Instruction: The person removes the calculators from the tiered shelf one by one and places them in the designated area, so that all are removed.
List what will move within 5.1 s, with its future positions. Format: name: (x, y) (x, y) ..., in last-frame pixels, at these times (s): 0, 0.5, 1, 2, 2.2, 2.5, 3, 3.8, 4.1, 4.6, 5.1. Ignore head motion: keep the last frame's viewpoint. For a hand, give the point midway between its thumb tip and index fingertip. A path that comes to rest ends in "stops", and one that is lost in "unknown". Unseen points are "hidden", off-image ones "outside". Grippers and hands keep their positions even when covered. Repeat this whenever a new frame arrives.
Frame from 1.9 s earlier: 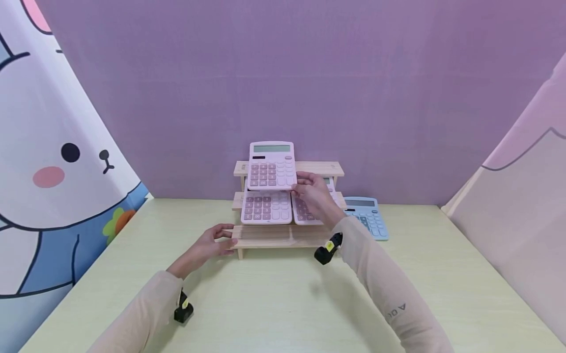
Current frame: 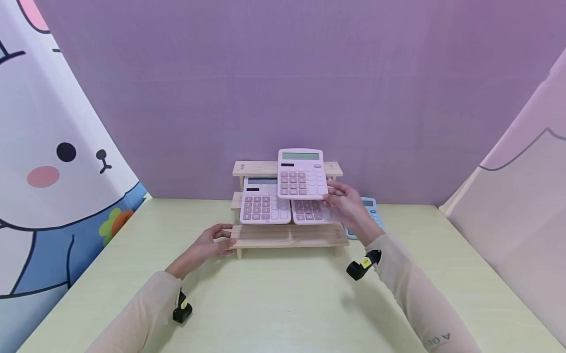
pink calculator: (302, 174) (314, 175) (324, 175) (348, 176) (353, 177) (362, 179) (373, 183) (384, 194) (391, 201) (399, 210) (404, 214)
right hand: (324, 189) (335, 191) (346, 192) (369, 194) (374, 195) (384, 197) (395, 202) (406, 214) (413, 221) (422, 228) (427, 232)

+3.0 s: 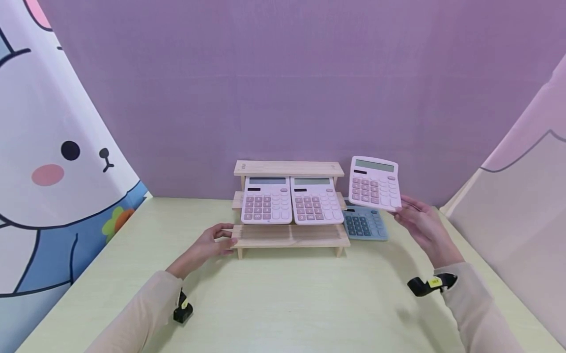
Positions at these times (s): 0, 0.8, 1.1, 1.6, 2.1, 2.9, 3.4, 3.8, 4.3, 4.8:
pink calculator: (374, 183) (386, 195) (392, 202) (400, 211) (405, 215) (410, 220) stops
right hand: (396, 203) (407, 215) (414, 222) (423, 229) (428, 233) (434, 238) (434, 242) (433, 242) (432, 241) (427, 240)

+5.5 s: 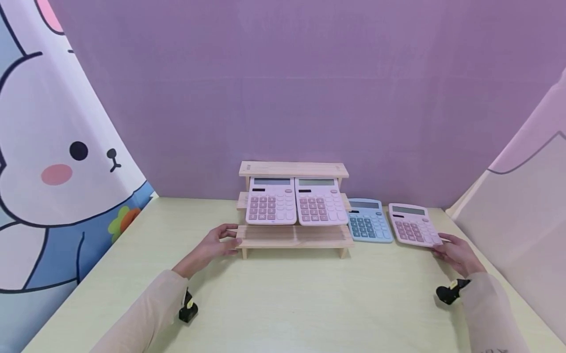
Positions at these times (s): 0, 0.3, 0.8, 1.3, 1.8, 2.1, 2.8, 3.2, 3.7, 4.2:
right hand: (434, 243) (435, 241) (434, 239) (433, 239) (434, 240) (434, 241) (437, 240) (436, 238) (429, 237) (421, 236)

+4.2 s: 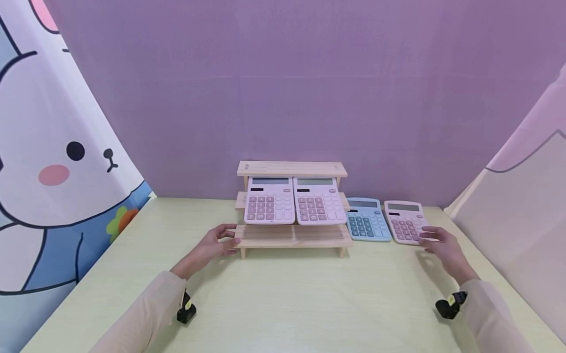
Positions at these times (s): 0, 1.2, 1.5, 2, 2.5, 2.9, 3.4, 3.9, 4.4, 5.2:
right hand: (420, 235) (398, 229) (393, 229) (381, 228) (369, 225) (360, 222) (350, 219) (345, 218) stops

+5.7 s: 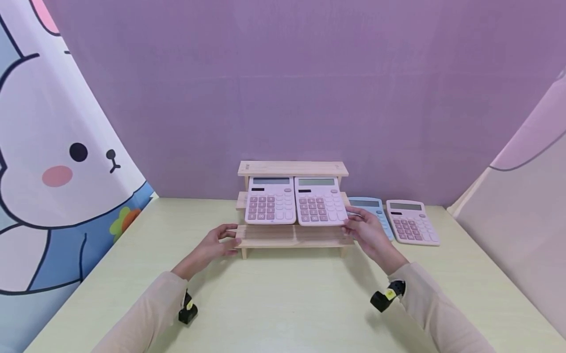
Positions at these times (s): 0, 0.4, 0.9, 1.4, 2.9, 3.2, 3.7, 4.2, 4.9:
pink calculator: (320, 201) (321, 202) (322, 203) (324, 203) (342, 202) (346, 202) (355, 203) (365, 204) (377, 205)
right hand: (344, 216) (345, 217) (347, 218) (349, 219) (368, 219) (373, 219) (380, 220) (389, 222) (402, 225)

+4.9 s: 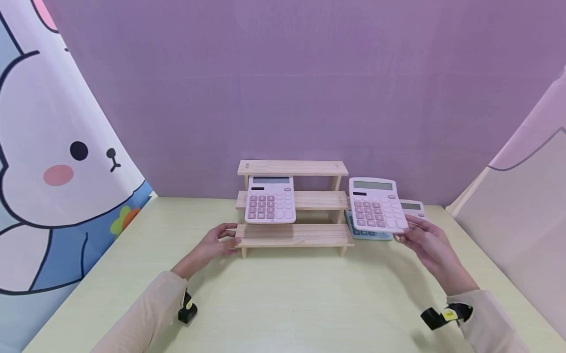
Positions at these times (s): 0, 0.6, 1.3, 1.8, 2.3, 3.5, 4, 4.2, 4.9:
pink calculator: (377, 205) (387, 208) (391, 218) (387, 227) (384, 235) (380, 247) stops
right hand: (401, 224) (413, 229) (417, 237) (413, 246) (411, 254) (406, 264) (403, 267) stops

